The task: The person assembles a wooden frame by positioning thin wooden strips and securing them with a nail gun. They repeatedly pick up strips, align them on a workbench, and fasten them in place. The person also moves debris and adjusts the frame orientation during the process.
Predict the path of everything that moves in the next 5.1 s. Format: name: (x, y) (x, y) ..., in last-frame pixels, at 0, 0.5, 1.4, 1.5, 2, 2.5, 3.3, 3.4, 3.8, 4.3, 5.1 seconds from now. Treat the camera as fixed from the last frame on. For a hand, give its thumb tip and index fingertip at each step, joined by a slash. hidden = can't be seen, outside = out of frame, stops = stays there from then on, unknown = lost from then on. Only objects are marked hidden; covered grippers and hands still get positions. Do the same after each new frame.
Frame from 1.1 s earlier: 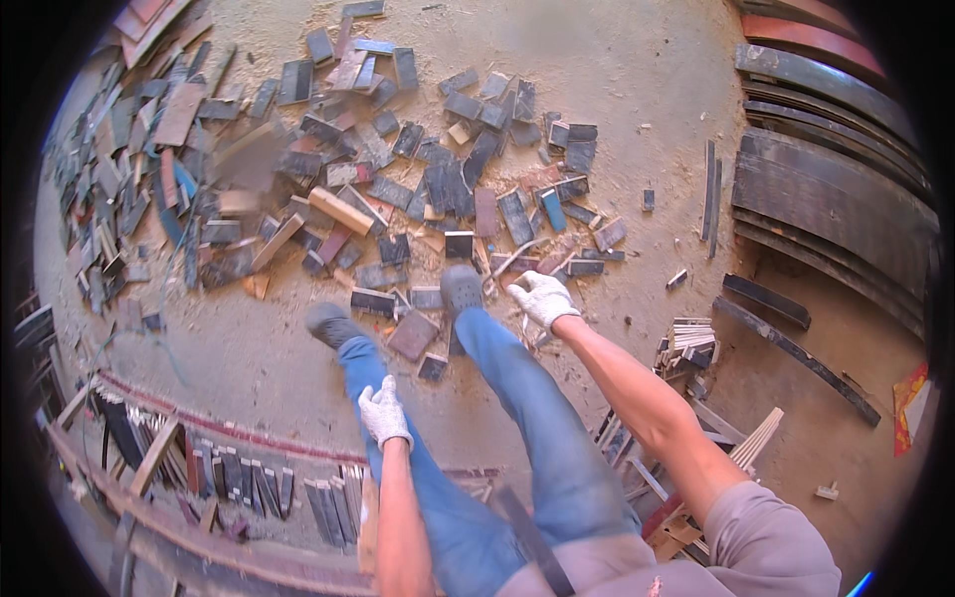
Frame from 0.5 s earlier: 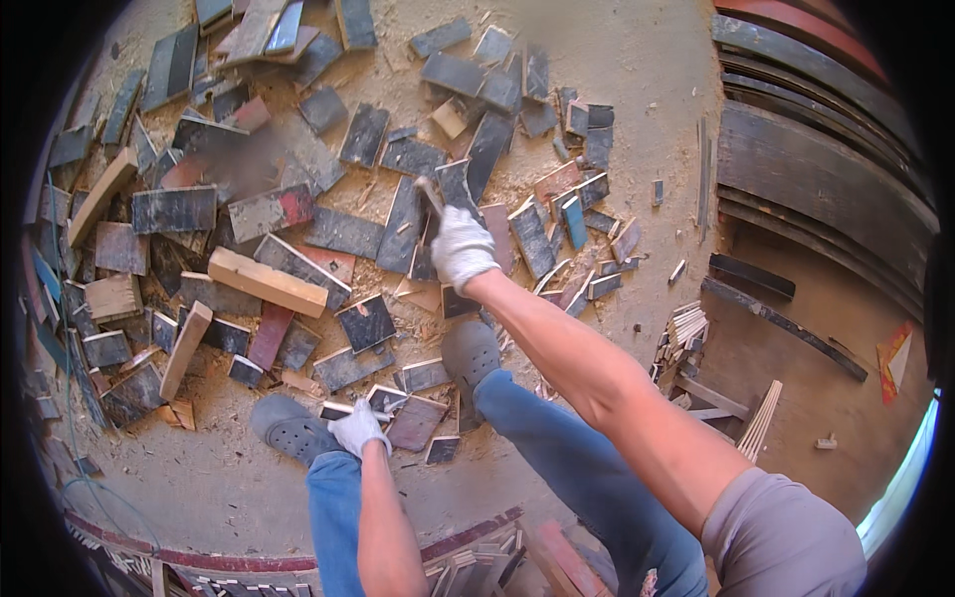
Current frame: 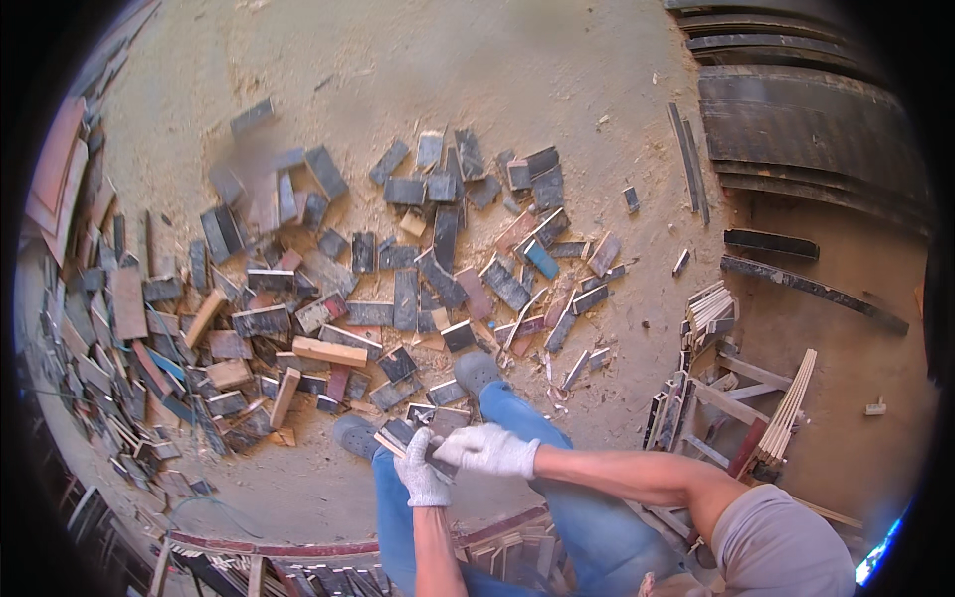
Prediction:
stack of small plywood blocks: (403, 440) (384, 269) (332, 258) (321, 264) (278, 313) (280, 534) outside outside hidden hidden hidden
stack of small plywood blocks: (404, 191) (404, 191) (399, 198) (364, 185) (308, 173) (304, 418) outside outside outside hidden hidden
dark rectangular plywood piece: hidden hidden hidden hidden hidden hidden hidden hidden hidden (137, 532) (144, 479)
dark rectangular plywood piece: hidden hidden hidden hidden hidden hidden (141, 463) (141, 463) (141, 463) (141, 463) (154, 444)
left hand: (421, 429)/(416, 424) (452, 318)/(411, 305) (412, 278)/(384, 286) (402, 278)/(378, 287) (334, 285)/(323, 301) (287, 522)/(270, 465) outside outside outside outside outside/(209, 596)
right hand: (447, 456)/(443, 450) (456, 178)/(473, 162) (402, 214)/(407, 192) (374, 192)/(372, 172) (295, 192)/(306, 180) (316, 512)/(275, 408) outside outside outside (201, 559)/(193, 541) (164, 451)/(142, 441)

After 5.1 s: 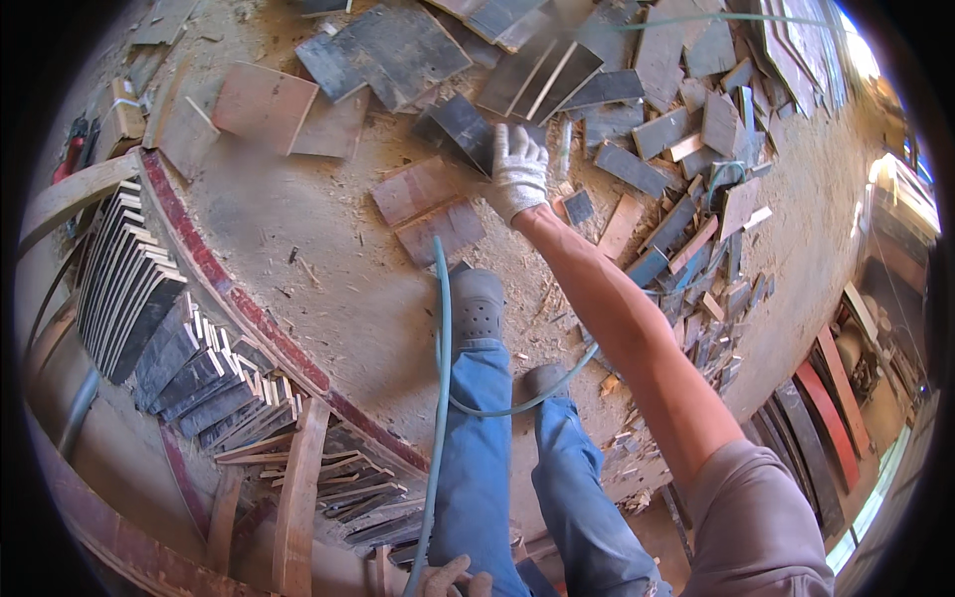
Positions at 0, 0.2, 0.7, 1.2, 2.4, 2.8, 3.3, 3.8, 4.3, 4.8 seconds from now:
dark rectangular plywood piece: (452, 137) (442, 162) outside outside outside stops
dark rectangular plywood piece: (472, 131) (470, 148) (568, 566) outside (331, 590) stops
large black wooden frame: outside outside outside outside (217, 571) (220, 575) (217, 591) (216, 592) (219, 579) (218, 581)
left hand: (470, 574)/(463, 564) (487, 570)/(473, 561) outside/(601, 588) outside outside (254, 589)/(239, 590) outside outside (254, 590)/(237, 590) (234, 586)/(214, 582)
right hand: (481, 172)/(504, 119) (477, 205)/(495, 178) outside/(612, 579) outside (238, 584)/(191, 566) (242, 586)/(207, 567) (237, 584)/(194, 562) (239, 581)/(202, 552) (244, 592)/(209, 575) (233, 595)/(200, 571)

